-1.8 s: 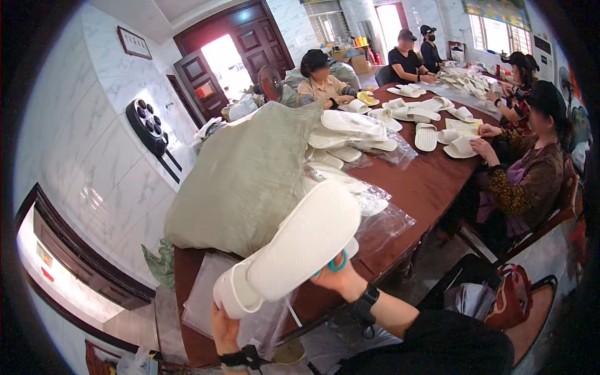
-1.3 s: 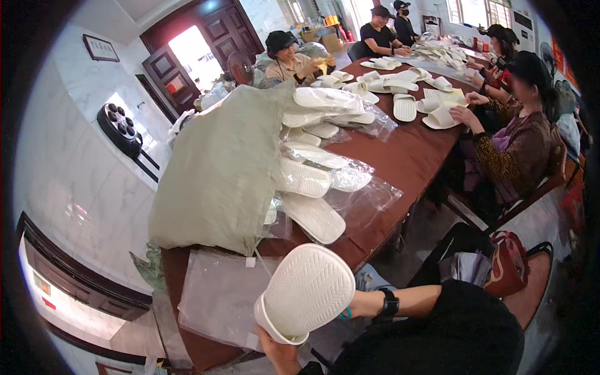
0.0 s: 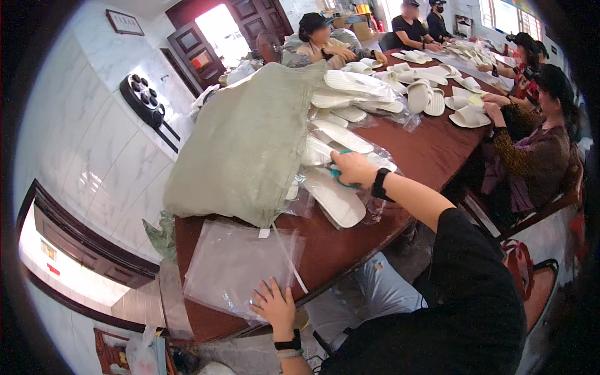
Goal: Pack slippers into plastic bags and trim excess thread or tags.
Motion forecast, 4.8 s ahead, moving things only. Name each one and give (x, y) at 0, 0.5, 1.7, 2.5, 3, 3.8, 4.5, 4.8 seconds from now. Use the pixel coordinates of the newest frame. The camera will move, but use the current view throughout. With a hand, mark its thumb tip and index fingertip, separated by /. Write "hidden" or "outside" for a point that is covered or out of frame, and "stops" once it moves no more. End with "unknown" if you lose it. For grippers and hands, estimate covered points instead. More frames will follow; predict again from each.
teal-handled scissors: (336, 167) (420, 93) (333, 254) (329, 246) (324, 256) (392, 206) (323, 254) (324, 273)
white slipper: (317, 152) (369, 99) (283, 288) (265, 284) (272, 282) (346, 236) (266, 290) (279, 287)
white slipper: hidden (379, 135) (270, 255) (246, 245) (265, 236) (325, 196) (251, 262) (255, 261)
clear plastic bag: (321, 152) (377, 116) (287, 264) (269, 262) (260, 253) (256, 265) (224, 270) (224, 270)
left hand: (289, 290)/(270, 279) (280, 292)/(257, 284) (251, 295)/(238, 285) (215, 266)/(220, 264) (224, 260)/(231, 254) (191, 264)/(195, 265) (239, 286)/(230, 278) (256, 269)/(251, 268)
right hand: (342, 176)/(340, 159) (405, 94)/(412, 80) (318, 256)/(323, 243) (315, 244)/(316, 235) (314, 264)/(309, 247) (371, 212)/(384, 200) (307, 252)/(311, 260) (313, 283)/(329, 270)

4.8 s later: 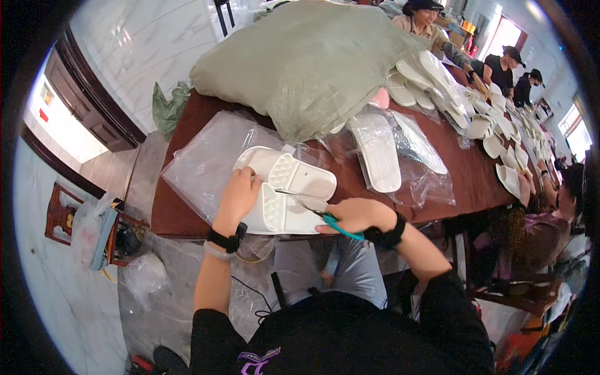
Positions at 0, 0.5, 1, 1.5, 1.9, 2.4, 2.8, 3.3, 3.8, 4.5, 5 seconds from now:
teal-handled scissors: (333, 222) (315, 192) (263, 224) (259, 220) (291, 186) (325, 170) (413, 178) (376, 256) hidden hidden (463, 206)
white slipper: (281, 213) (278, 210) (275, 209) (275, 209) (271, 211) (281, 192) (354, 206) (333, 278) (441, 224) (401, 222) (394, 223)
white slipper: (287, 173) (287, 173) (287, 173) (287, 173) (270, 170) (272, 144) (340, 142) (343, 216) (330, 242) (313, 231) (311, 236)
left hand: (262, 181)/(255, 177) (230, 183)/(233, 178) (221, 188)/(221, 183) (176, 183)/(174, 178) (144, 259)/(143, 256) (235, 244)/(235, 240) (255, 261)/(253, 255) (258, 245)/(260, 227) (279, 250)/(289, 238) (297, 266)/(300, 247) (266, 228)/(268, 212)
right hand: (320, 227)/(336, 222) (297, 201)/(323, 202) (250, 201)/(248, 230) (245, 206)/(244, 225) (284, 195)/(292, 174) (310, 170)/(311, 154) (384, 183)/(395, 174) (363, 251)/(364, 236) (429, 212)/(425, 189) (401, 220)/(414, 196) (448, 202)/(454, 182)

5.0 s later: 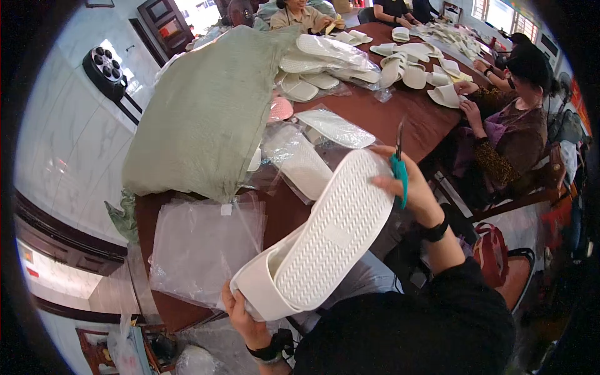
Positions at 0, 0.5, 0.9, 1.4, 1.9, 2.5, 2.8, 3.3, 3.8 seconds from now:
teal-handled scissors: (398, 171) (379, 231) (431, 96) (367, 133) (351, 164) (327, 207) (271, 218) (237, 200) (220, 239)
white slipper: (337, 230) (320, 256) (403, 44) hidden hidden hidden hidden hidden hidden
white slipper: (264, 286) (283, 288) (392, 39) hidden hidden hidden hidden hidden hidden
white slipper: (300, 164) (300, 164) (300, 164) (310, 158) (314, 142) (224, 260) (231, 259) stops
white slipper: (337, 128) (337, 128) (337, 128) (327, 122) (307, 206) (208, 221) stops
clear plastic bag: (319, 152) (319, 152) (319, 152) (320, 149) (315, 162) (227, 244) (230, 244) (233, 244) (222, 253)
left hand: (238, 292)/(233, 277) (239, 299)/(245, 282) (240, 290)/(233, 271) (246, 301)/(232, 288) (272, 286)/(218, 269) (184, 301)/(169, 296) (198, 275)/(188, 266) (198, 279)/(190, 269) (204, 278)/(201, 270)
right hand: (379, 178)/(378, 152) (358, 230)/(358, 209) (428, 78)/(421, 75) (370, 133)/(363, 121) (387, 157)/(373, 146) (309, 216)/(308, 205) (265, 233)/(263, 214) (233, 214)/(229, 200) (224, 242)/(215, 232)

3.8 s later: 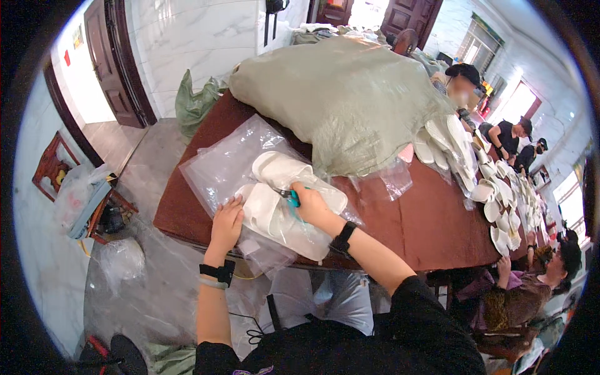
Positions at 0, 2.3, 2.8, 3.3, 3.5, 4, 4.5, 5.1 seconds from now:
teal-handled scissors: (292, 196) (358, 235) (364, 298) (337, 278) (378, 239) (393, 241) (350, 274) (363, 262)
white slipper: (283, 222) (320, 251) (306, 276) (312, 275) (364, 256) (376, 236) stops
white slipper: (295, 178) (312, 213) (319, 234) (322, 238) (338, 215) (366, 197) stops
clear plastic bag: (281, 208) (302, 195) stops
left hand: (242, 212)/(244, 202) (257, 219)/(255, 197) (281, 231)/(277, 216) (282, 225)/(278, 221) (302, 199)/(299, 196) (312, 209)/(305, 203) (325, 210)/(323, 213) (301, 199)/(300, 201)
right hand: (293, 202)/(294, 188) (347, 234)/(354, 223) (351, 299)/(344, 285) (315, 277)/(329, 267) (361, 239)/(376, 225) (388, 234)/(387, 230) (349, 257)/(330, 273) (361, 248)/(345, 260)

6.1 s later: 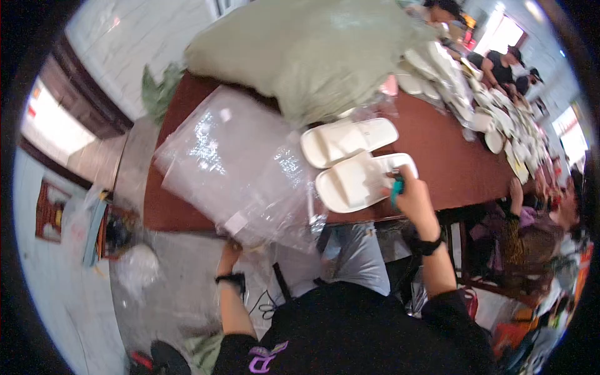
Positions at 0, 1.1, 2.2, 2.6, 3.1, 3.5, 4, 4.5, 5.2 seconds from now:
teal-handled scissors: (397, 186) (442, 202) (406, 247) (493, 140) (339, 249) (349, 254) (368, 126) (476, 106) (454, 63)
white slipper: (364, 181) (458, 166) (373, 218) (532, 114) hidden hidden hidden hidden hidden
white slipper: (349, 140) (362, 145) (357, 216) (527, 115) hidden hidden hidden hidden hidden
clear plastic bag: (248, 173) (248, 173) (248, 173) (248, 173) (248, 173) (248, 173) (276, 165) (264, 168) (264, 168)
white slipper: hidden hidden hidden hidden hidden hidden hidden (430, 158) (307, 157)
white slipper: hidden hidden hidden hidden hidden hidden hidden (436, 134) (336, 117)
clear plastic bag: (388, 113) (388, 113) (388, 113) (388, 113) (388, 113) (388, 113) (364, 115) (433, 142) (333, 127)
left hand: (246, 245)/(242, 238) (297, 149)/(296, 142) (288, 208)/(292, 198) (269, 212)/(267, 192) (334, 233)/(344, 222) (339, 243)/(346, 235) (255, 199)/(242, 175) unknown
right hand: (391, 188)/(403, 173) (466, 188)/(462, 172) (418, 231)/(411, 216) (509, 132)/(504, 126) (368, 266)/(339, 263) (373, 264)/(353, 240) (372, 115)/(376, 115) (477, 92)/(479, 86) (465, 53)/(454, 32)

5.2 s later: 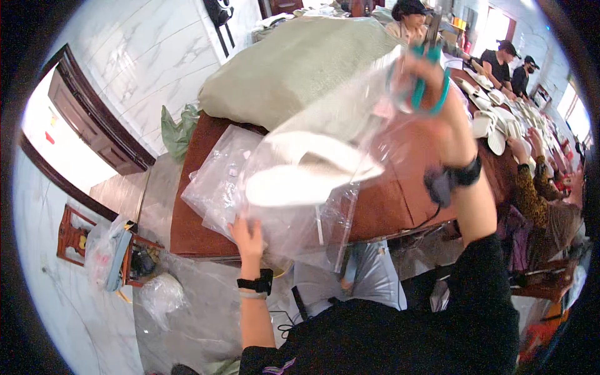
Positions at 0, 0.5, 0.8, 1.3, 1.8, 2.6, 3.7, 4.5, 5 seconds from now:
teal-handled scissors: (424, 80) (403, 202) (404, 207) (406, 206) (406, 206) (406, 206) (399, 212) (344, 229) (410, 199)
white slipper: (300, 186) (295, 222) (293, 222) (283, 223) (335, 214) (328, 194) (335, 189) stops
white slipper: (319, 152) (290, 186) (290, 185) (287, 184) (349, 181) (285, 221) (298, 220) stops
clear plastic bag: (319, 159) (312, 200) (309, 200) (297, 204) (299, 201) (262, 200) (271, 201) stops
left hand: (259, 219)/(247, 206) (240, 220)/(238, 213) (243, 225)/(231, 212) (240, 226)/(228, 213) (214, 207)/(207, 191) (222, 201)/(218, 178) (300, 206)/(298, 203) (258, 203)/(259, 202) (212, 285)/(212, 284)
right hand: (418, 71)/(408, 54) (397, 203)/(398, 186) (407, 198)/(402, 189) (330, 222)/(303, 208) (390, 204)/(376, 195) (343, 213)/(335, 202) (404, 216)/(403, 197) (345, 219)/(331, 223) (408, 202)/(410, 185)

